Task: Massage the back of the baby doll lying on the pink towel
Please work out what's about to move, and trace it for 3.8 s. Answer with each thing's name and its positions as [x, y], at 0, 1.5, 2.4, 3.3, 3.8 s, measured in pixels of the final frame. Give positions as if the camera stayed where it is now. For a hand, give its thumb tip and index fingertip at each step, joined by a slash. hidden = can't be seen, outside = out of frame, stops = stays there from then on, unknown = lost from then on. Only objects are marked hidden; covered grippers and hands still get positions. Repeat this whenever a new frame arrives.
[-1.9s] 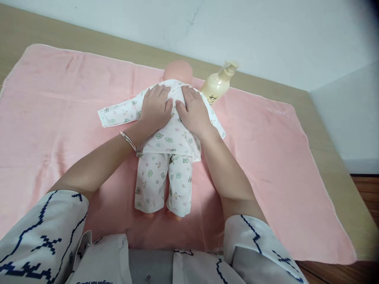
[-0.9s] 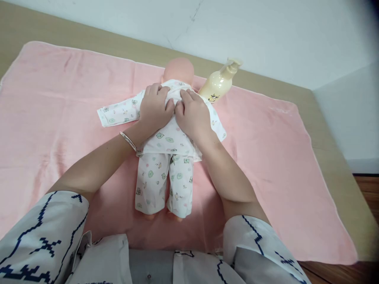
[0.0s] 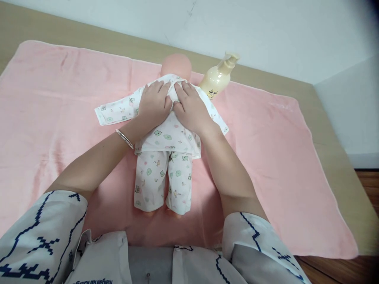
left hand: [169, 96]/[171, 86] [172, 94]/[169, 91] [164, 88]/[169, 84] [168, 75]/[170, 69] [189, 23]/[220, 40]
right hand: [176, 102]/[172, 86] [172, 102]/[175, 91] [177, 95]/[175, 83] [235, 61]/[236, 32] [218, 69]/[228, 42]

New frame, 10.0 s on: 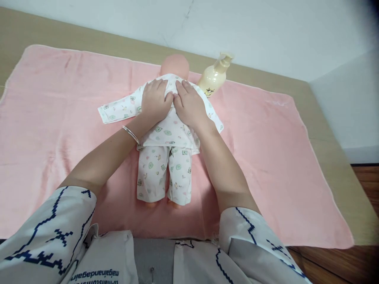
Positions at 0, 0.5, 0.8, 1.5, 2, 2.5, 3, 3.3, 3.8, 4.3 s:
left hand: [176, 88]/[171, 83] [175, 90]/[169, 85] [174, 92]/[170, 93] [176, 91]/[172, 92] [173, 90]/[167, 92] [171, 92]/[170, 90] [172, 90]/[167, 96] [171, 92]/[167, 92] [166, 96]/[167, 92] [165, 96]/[169, 95]
right hand: [173, 92]/[176, 82] [174, 93]/[175, 85] [175, 95]/[174, 93] [173, 93]/[172, 89] [175, 93]/[175, 92] [173, 94]/[179, 94] [175, 93]/[178, 98] [174, 93]/[176, 90] [175, 91]/[178, 97] [173, 92]/[176, 97]

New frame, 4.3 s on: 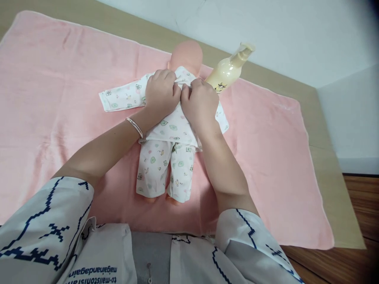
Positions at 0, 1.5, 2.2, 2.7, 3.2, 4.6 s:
left hand: [173, 86]/[178, 86] [173, 85]/[178, 85] [181, 78]/[182, 86] [179, 81]/[182, 77] [179, 78]/[180, 87] [177, 72]/[177, 81]
right hand: [184, 81]/[185, 89] [185, 81]/[187, 87] [186, 85]/[184, 89] [181, 82]/[184, 74] [182, 84]/[182, 83] [179, 89]/[175, 78]

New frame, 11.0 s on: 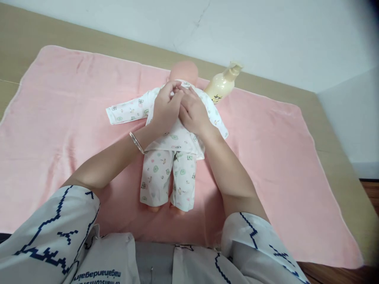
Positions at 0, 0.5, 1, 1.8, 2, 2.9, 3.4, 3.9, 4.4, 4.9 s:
left hand: [180, 85]/[181, 85] [175, 89]/[175, 90] [172, 89]/[176, 90] [180, 96]/[178, 86] [183, 96]/[179, 87] [179, 98]/[181, 89] [181, 97]/[179, 98] [177, 99]/[178, 89] [178, 99]/[180, 95] [180, 98]/[182, 96]
right hand: [176, 102]/[167, 91] [179, 97]/[176, 88] [180, 101]/[174, 92] [189, 99]/[188, 94] [187, 99]/[188, 93] [185, 100]/[183, 92] [185, 99]/[184, 103] [182, 98]/[190, 87] [182, 97]/[185, 98] [185, 97]/[184, 101]

